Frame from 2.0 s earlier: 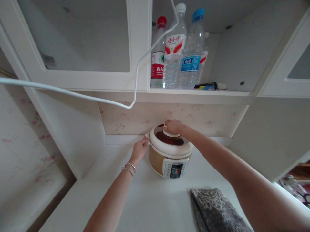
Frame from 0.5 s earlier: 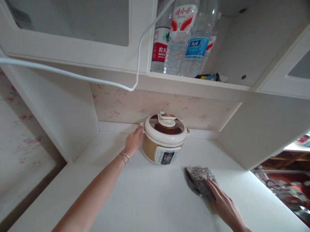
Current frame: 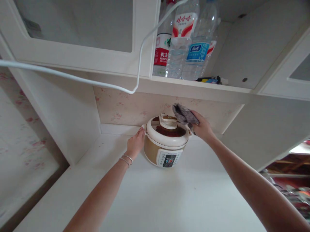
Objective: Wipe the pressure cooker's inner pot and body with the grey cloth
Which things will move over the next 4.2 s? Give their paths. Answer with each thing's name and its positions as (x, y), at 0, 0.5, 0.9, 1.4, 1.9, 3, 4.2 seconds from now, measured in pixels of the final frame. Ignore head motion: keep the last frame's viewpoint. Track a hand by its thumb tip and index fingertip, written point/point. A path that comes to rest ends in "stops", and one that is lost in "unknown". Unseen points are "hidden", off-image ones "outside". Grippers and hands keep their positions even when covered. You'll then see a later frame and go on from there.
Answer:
grey patterned cloth: (186, 116) (182, 125) (178, 133) (160, 121) (164, 119) (191, 128) (164, 120)
left hand: (145, 134)/(145, 130) (144, 134)/(145, 129) (144, 134)/(146, 130) (155, 125)/(156, 120) (162, 120)/(163, 115) (205, 146)/(200, 133) (158, 121)/(158, 115)

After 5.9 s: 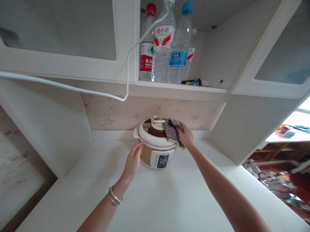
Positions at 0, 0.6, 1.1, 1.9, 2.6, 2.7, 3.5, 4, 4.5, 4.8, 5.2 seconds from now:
grey patterned cloth: (172, 131) (169, 122) (176, 124) (218, 175) (233, 186) (227, 189) (229, 194) stops
gold and white pressure cooker body: (157, 155) (157, 155) (157, 155) (166, 154) (197, 151) stops
brown and white pressure cooker lid: (158, 131) (158, 131) (158, 131) (169, 129) (202, 130) stops
left hand: (141, 146)/(144, 143) (130, 157)/(133, 155) (134, 142)/(134, 138) (151, 142)/(153, 137) (184, 149)/(184, 151) (179, 158)/(180, 161) (150, 185)/(146, 197) (151, 187)/(147, 198) stops
right hand: (178, 127)/(178, 122) (163, 113)/(161, 115) (174, 129)/(173, 120) (229, 176)/(228, 171) (244, 198)/(243, 194) (240, 200)/(243, 195) (150, 190)/(150, 196) (150, 194)/(149, 200) stops

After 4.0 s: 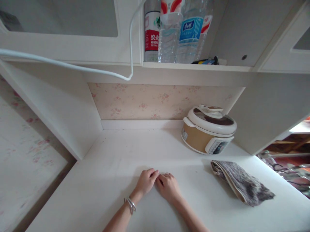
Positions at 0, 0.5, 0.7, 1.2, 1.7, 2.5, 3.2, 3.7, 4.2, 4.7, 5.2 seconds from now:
left hand: (158, 171)/(155, 181) (159, 171)/(155, 181) (159, 172)/(155, 181) (159, 172)/(156, 181) (159, 172)/(157, 181) (159, 172)/(157, 181) (159, 172)/(156, 181) (159, 172)/(157, 181) (159, 172)/(157, 181) (160, 171)/(157, 179) (191, 127)/(191, 135)

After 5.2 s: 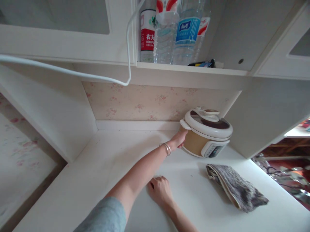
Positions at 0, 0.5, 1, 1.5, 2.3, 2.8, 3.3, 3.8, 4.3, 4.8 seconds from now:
grey patterned cloth: (235, 187) (235, 187) (235, 187) (235, 187) (235, 187) (235, 187) (182, 184) (124, 181) (90, 199) (90, 199)
gold and white pressure cooker body: (203, 144) (200, 143) (162, 144) (119, 144) (115, 143) stops
brown and white pressure cooker lid: (208, 122) (205, 122) (165, 122) (116, 120) (110, 120) stops
left hand: (187, 130)/(186, 138) (185, 123)/(186, 128) (142, 119)/(142, 122) (88, 124)/(92, 125) (122, 149)/(92, 143) (117, 149)/(89, 142) (125, 177)/(126, 177) (151, 229)/outside (142, 190)/(144, 194) (152, 181)/(153, 185)

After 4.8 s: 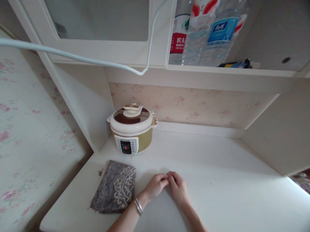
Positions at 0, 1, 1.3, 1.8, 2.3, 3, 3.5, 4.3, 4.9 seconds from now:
right hand: (169, 175)/(166, 177) (166, 174)/(164, 183) stops

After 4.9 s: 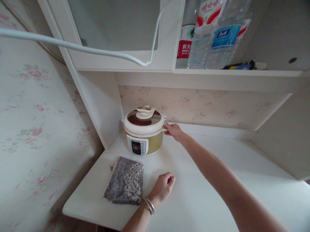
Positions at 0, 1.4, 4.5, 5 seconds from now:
gold and white pressure cooker body: (144, 141) (180, 148) (180, 144) (180, 144)
brown and white pressure cooker lid: (144, 119) (184, 124) hidden (230, 153)
left hand: (175, 177)/(176, 182) (172, 167)/(168, 153) (172, 168)/(171, 154) (172, 168)/(171, 154)
right hand: (163, 124)/(165, 128) (207, 121)/(208, 122) unknown

